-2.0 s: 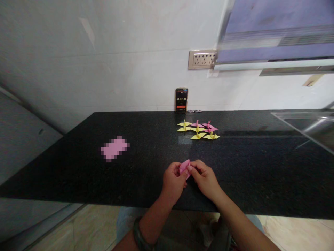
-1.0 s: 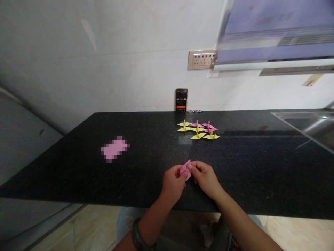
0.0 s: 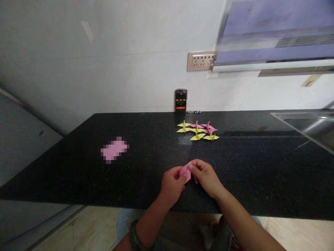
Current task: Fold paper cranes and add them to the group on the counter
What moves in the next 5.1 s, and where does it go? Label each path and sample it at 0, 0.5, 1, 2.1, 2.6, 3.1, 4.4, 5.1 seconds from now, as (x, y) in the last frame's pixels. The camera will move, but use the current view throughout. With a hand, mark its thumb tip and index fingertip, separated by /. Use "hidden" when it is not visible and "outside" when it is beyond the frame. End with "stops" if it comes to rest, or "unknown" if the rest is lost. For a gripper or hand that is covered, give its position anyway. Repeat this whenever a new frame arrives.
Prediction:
left hand: (187, 174)/(189, 172) (187, 172)/(188, 169) (188, 173)/(188, 172) (185, 176)/(186, 165) (186, 177)/(186, 163) (180, 168)/(182, 166) (187, 170)/(186, 169) (186, 172)/(187, 171)

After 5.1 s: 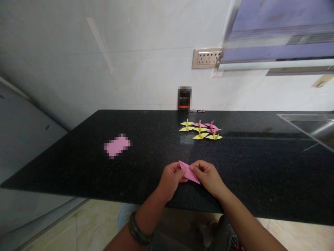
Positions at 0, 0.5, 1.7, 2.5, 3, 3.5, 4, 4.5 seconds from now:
left hand: (189, 170)/(190, 169) (183, 161)/(185, 164) (190, 166)/(192, 169) (190, 167)/(191, 170) (187, 165)/(191, 171) (188, 167)/(192, 168) (190, 169)/(196, 169) (187, 167)/(191, 168)
right hand: (191, 167)/(191, 171) (189, 176)/(189, 169) (194, 165)/(191, 164) (198, 162)/(193, 162) (196, 162)/(193, 161) (192, 169)/(190, 165) (194, 169)/(190, 168) (197, 164)/(192, 162)

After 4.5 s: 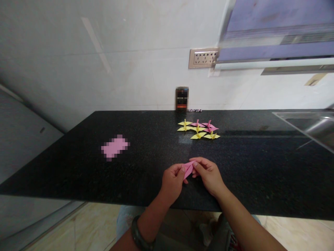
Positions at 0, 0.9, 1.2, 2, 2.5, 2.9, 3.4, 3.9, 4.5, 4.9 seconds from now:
partly folded pink origami paper: (188, 169) (189, 171) (188, 172) (189, 172) (189, 171) (188, 170) (188, 169) (186, 167) (182, 168) (181, 164)
left hand: (185, 167)/(189, 167) (188, 168)/(189, 172) (188, 168)/(189, 172) (187, 168)/(190, 170) (186, 168)/(189, 168) (187, 168)/(189, 168) (185, 167)/(187, 167) (188, 169)/(186, 167) (181, 166)/(187, 168) (182, 163)/(189, 159)
right hand: (194, 163)/(190, 162) (195, 162)/(190, 163) (192, 165)/(190, 163) (190, 166)/(189, 168) (188, 168)/(187, 167) (193, 162)/(191, 164) (196, 160)/(193, 166) (190, 166)/(189, 164) (191, 183)/(181, 179) (187, 165)/(182, 158)

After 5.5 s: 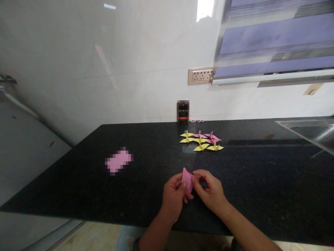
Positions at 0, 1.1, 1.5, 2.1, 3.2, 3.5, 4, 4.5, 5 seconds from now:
left hand: (189, 182)/(189, 174) (188, 182)/(192, 178) (188, 182)/(191, 177) (190, 184)/(192, 177) (190, 183)/(192, 184) (184, 179)/(191, 185) (192, 185)/(194, 180) (190, 184)/(193, 179) (187, 184)/(188, 176)
right hand: (195, 181)/(194, 175) (194, 179)/(192, 180) (195, 179)/(190, 179) (198, 180)/(195, 181) (193, 182)/(191, 182) (193, 184)/(192, 182) (192, 186)/(187, 183) (191, 188)/(185, 186) (192, 195)/(185, 189)

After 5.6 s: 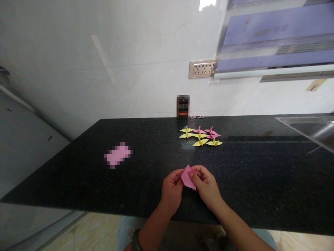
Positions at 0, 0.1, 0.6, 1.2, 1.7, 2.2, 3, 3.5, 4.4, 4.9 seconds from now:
left hand: (187, 177)/(189, 171) (187, 177)/(188, 170) (187, 177)/(189, 169) (183, 178)/(187, 169) (185, 176)/(188, 170) (185, 175)/(189, 172) (182, 172)/(186, 173) (181, 172)/(185, 171) (189, 175)/(189, 175) (184, 171)/(187, 171)
right hand: (190, 172)/(191, 172) (190, 173)/(189, 171) (188, 173)/(188, 173) (186, 183)/(186, 170) (188, 171)/(187, 173) (188, 174)/(188, 172) (189, 183)/(187, 180) (193, 179)/(193, 175) (187, 171)/(188, 172) (191, 183)/(189, 176)

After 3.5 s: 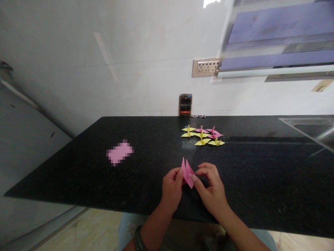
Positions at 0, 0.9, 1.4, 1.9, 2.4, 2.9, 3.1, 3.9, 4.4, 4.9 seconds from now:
left hand: (183, 171)/(188, 170) (192, 174)/(191, 175) (187, 170)/(189, 170) (186, 171)/(189, 170) (185, 169)/(187, 170) (184, 166)/(187, 174) (182, 166)/(186, 170) (184, 169)/(186, 170) stops
right hand: (195, 178)/(196, 175) (190, 170)/(190, 171) (193, 182)/(192, 175) (191, 178)/(189, 180) (194, 182)/(190, 182) (195, 183)/(193, 185) (192, 182)/(188, 184) (188, 171)/(188, 167) (190, 171)/(188, 175) (190, 166)/(187, 168)

